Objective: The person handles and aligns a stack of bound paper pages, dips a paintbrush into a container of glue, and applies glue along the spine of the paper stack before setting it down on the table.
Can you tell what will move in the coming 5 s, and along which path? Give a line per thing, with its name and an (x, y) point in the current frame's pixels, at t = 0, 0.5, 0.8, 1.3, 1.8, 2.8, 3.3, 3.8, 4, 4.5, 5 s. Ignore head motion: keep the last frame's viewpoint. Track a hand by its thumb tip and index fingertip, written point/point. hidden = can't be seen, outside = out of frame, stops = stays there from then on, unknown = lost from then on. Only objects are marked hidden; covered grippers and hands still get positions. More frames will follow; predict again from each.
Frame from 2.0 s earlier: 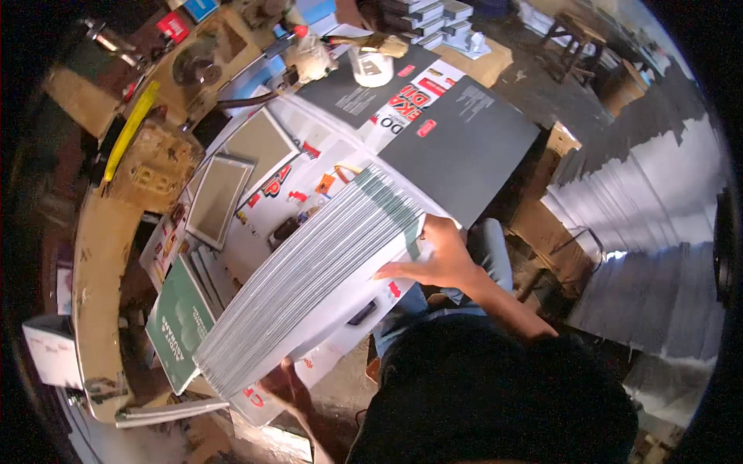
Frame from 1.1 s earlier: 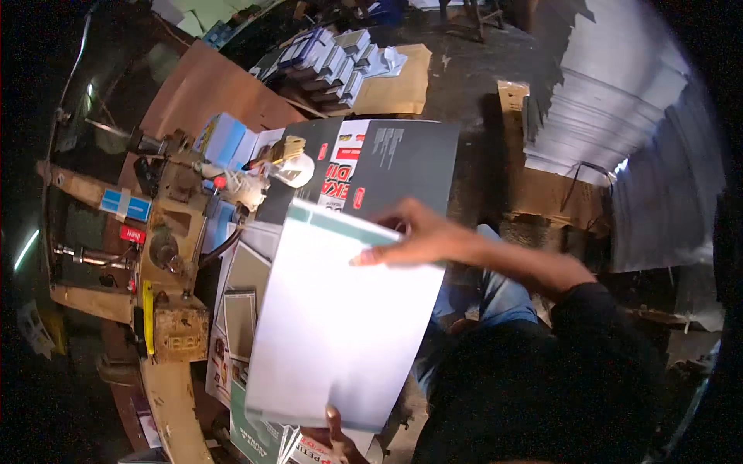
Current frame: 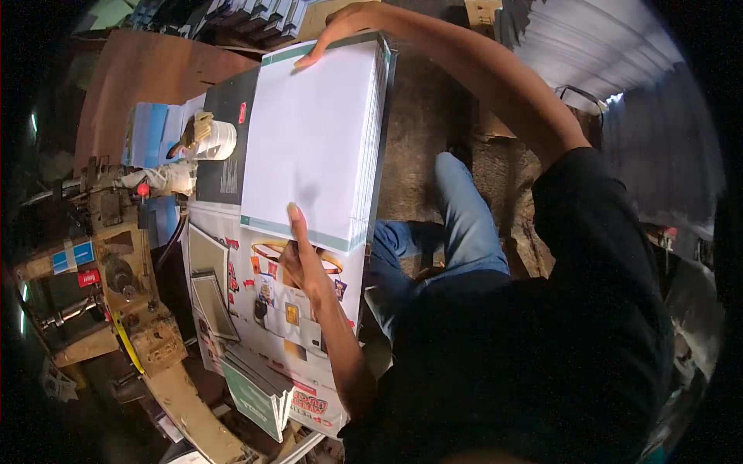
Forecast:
stack of white paper booklets with green borders: (313, 142) (312, 145) (313, 142) (312, 138) (316, 137) (316, 147) (316, 147) (316, 147) (316, 147) (328, 133) (322, 136)
left hand: (292, 214)/(300, 224) (294, 214)/(305, 226) (289, 214)/(306, 229) (285, 213)/(298, 224) (305, 207)/(315, 221) (127, 376)/(124, 346) unknown
right hand: (309, 67)/(315, 57) (304, 72)/(328, 62) (300, 48)/(316, 41) (338, 162)/(375, 152) (354, 158)/(387, 142) (432, 101)/(445, 68) unknown

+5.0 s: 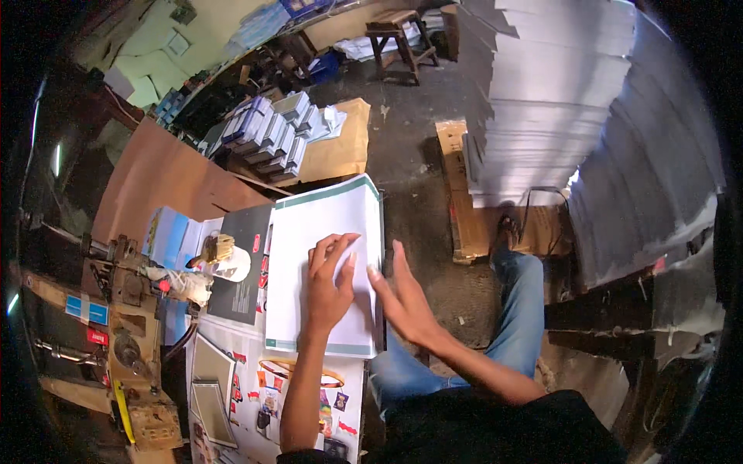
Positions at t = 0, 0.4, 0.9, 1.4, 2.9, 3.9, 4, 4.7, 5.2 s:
stack of white paper booklets with green borders: (325, 267) (318, 274) (318, 283) (318, 283) (318, 283) (318, 283) (318, 283) (331, 272) (328, 276)
wide paintbrush with red and black handle tip: (211, 251) (211, 251) (211, 251) (189, 221) (210, 215) (260, 215) (262, 213) (437, 310) (429, 332)
left hand: (350, 260)/(355, 235) (348, 265)/(349, 242) (255, 272)/(219, 266) (258, 269)/(220, 265) (255, 267)/(221, 264) (257, 269)/(222, 264) (258, 269)/(224, 264) (346, 214)/(347, 195) (348, 218)/(349, 200)
right hand: (371, 275)/(395, 245) (369, 234)/(382, 225) (201, 255)/(205, 233) (172, 232)/(184, 218) (207, 214)/(212, 209) (265, 193)/(270, 198) (266, 192)/(271, 199) (463, 301)/(457, 296) (452, 323)/(450, 320)

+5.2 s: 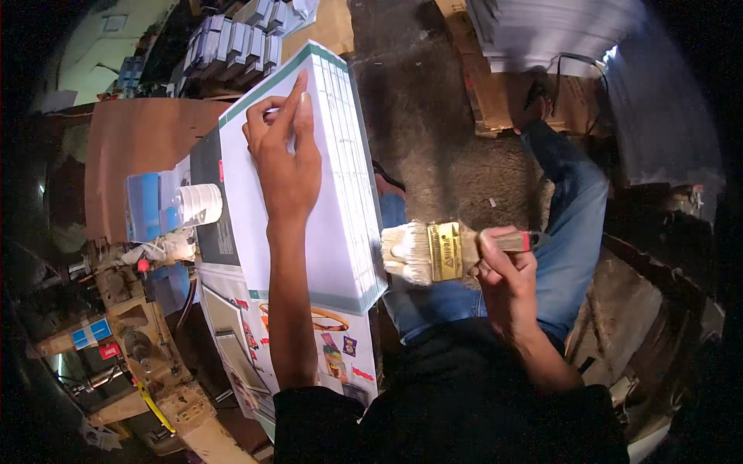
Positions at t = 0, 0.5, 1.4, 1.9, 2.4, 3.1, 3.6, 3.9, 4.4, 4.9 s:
stack of white paper booklets with green borders: (306, 188) (316, 178) (311, 177) stops
wide paintbrush with red and black handle tip: (455, 251) (433, 240) (429, 125) (401, 78) (429, 46) (454, 141) (457, 87) (452, 127) (417, 78) (427, 232)
left hand: (308, 105)/(307, 79) (318, 100)/(316, 74) (311, 117)/(310, 85) (307, 113)/(307, 84) (312, 114)/(311, 85) (304, 118)/(303, 89) (307, 117)/(307, 87) (301, 120)/(301, 89) (306, 118)/(306, 87) (306, 111)/(306, 81)
right hand: (488, 242)/(484, 235) (456, 235)/(454, 227) (465, 109)/(457, 112) (416, 63)/(415, 70) (425, 56)/(426, 40) (450, 153)/(446, 128) (438, 101)/(437, 76) (435, 139)/(435, 118) (412, 75)/(413, 74) (422, 241)/(426, 235)

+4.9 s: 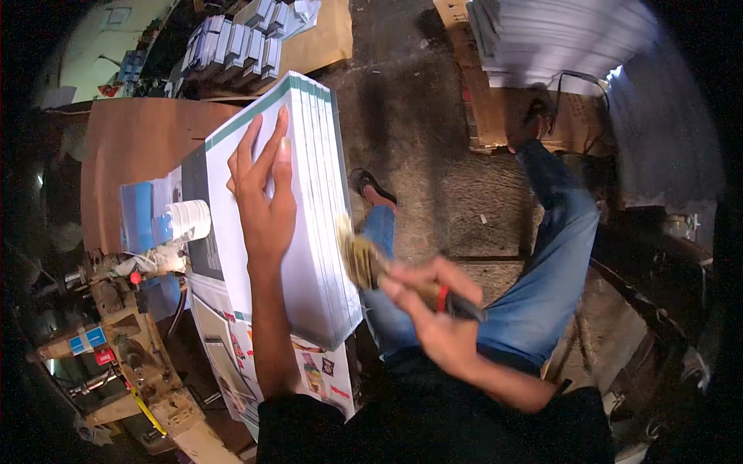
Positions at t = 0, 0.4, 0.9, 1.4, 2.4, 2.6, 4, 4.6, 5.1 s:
wide paintbrush with red and black handle tip: (397, 276) (415, 167) (420, 376) (407, 344) (380, 346) (401, 374) (396, 289) (376, 268) (374, 264)
left hand: (285, 150)/(285, 116) (288, 144)/(289, 112) (283, 144)/(280, 114) (285, 140)/(283, 109) (290, 136)/(287, 103) (275, 140)/(273, 106) (274, 144)/(275, 109) (271, 149)/(273, 115) (268, 150)/(268, 119)
right hand: (392, 285)/(396, 278) (415, 179)/(417, 164) (421, 384)/(418, 381) (397, 349)/(405, 341) (410, 390)/(393, 372) (435, 426)/(424, 413) (420, 352)/(409, 327) (393, 282)/(399, 262) (392, 270)/(403, 251)

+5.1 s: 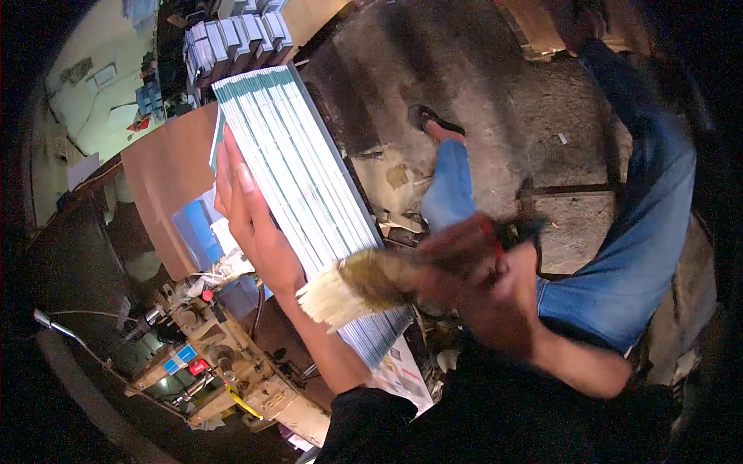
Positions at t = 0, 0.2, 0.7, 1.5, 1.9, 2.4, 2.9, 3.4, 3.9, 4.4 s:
wide paintbrush with red and black handle tip: (401, 274) (411, 246) (399, 227) (436, 206) (375, 164) (322, 75) (309, 35) outside outside (300, 35)
left hand: (243, 174)/(236, 134) (244, 175)/(236, 146) (260, 168)/(241, 149) (254, 178)/(228, 151) (259, 174)/(238, 146) (264, 181)/(247, 151) unknown
right hand: (424, 279)/(439, 248) (421, 251)/(442, 207) (438, 213)/(445, 174) (455, 207)/(471, 177) (393, 164)/(408, 128) (328, 53)/(339, 45) (303, 15)/(321, 8) outside outside (273, 65)/(294, 34)

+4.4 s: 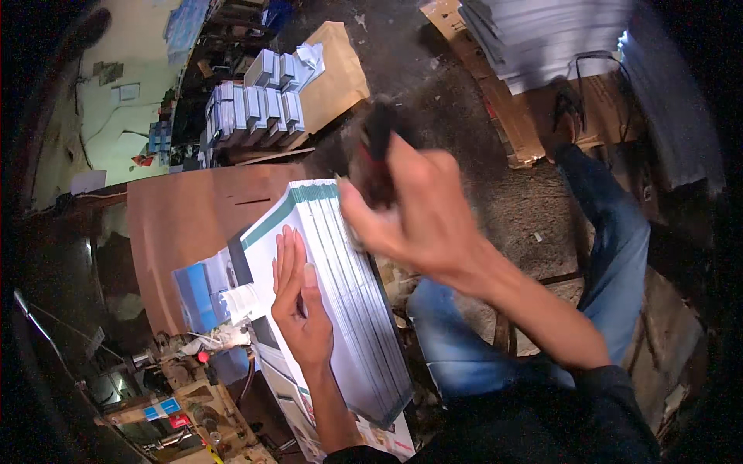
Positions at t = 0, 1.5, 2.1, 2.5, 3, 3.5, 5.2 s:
stack of white paper booklets with green borders: (330, 297) (335, 309) (338, 309) (335, 307) (338, 304) (338, 304) (343, 311)
wide paintbrush with red and black handle tip: (371, 168) (439, 279) (450, 430) (448, 375) (455, 375) (414, 417) (431, 420)
left hand: (307, 268)/(294, 235) (315, 254)/(304, 220) (308, 257)/(297, 224) (312, 247)/(300, 215) (306, 252)/(297, 217) (302, 246)/(290, 215) (286, 268)/(283, 241)
right hand: (348, 187)/(367, 166) (437, 269)/(448, 265) (450, 436)/(450, 426) (450, 387)/(454, 379) (460, 386)/(463, 380) (441, 443)/(427, 438) outside/(444, 456)

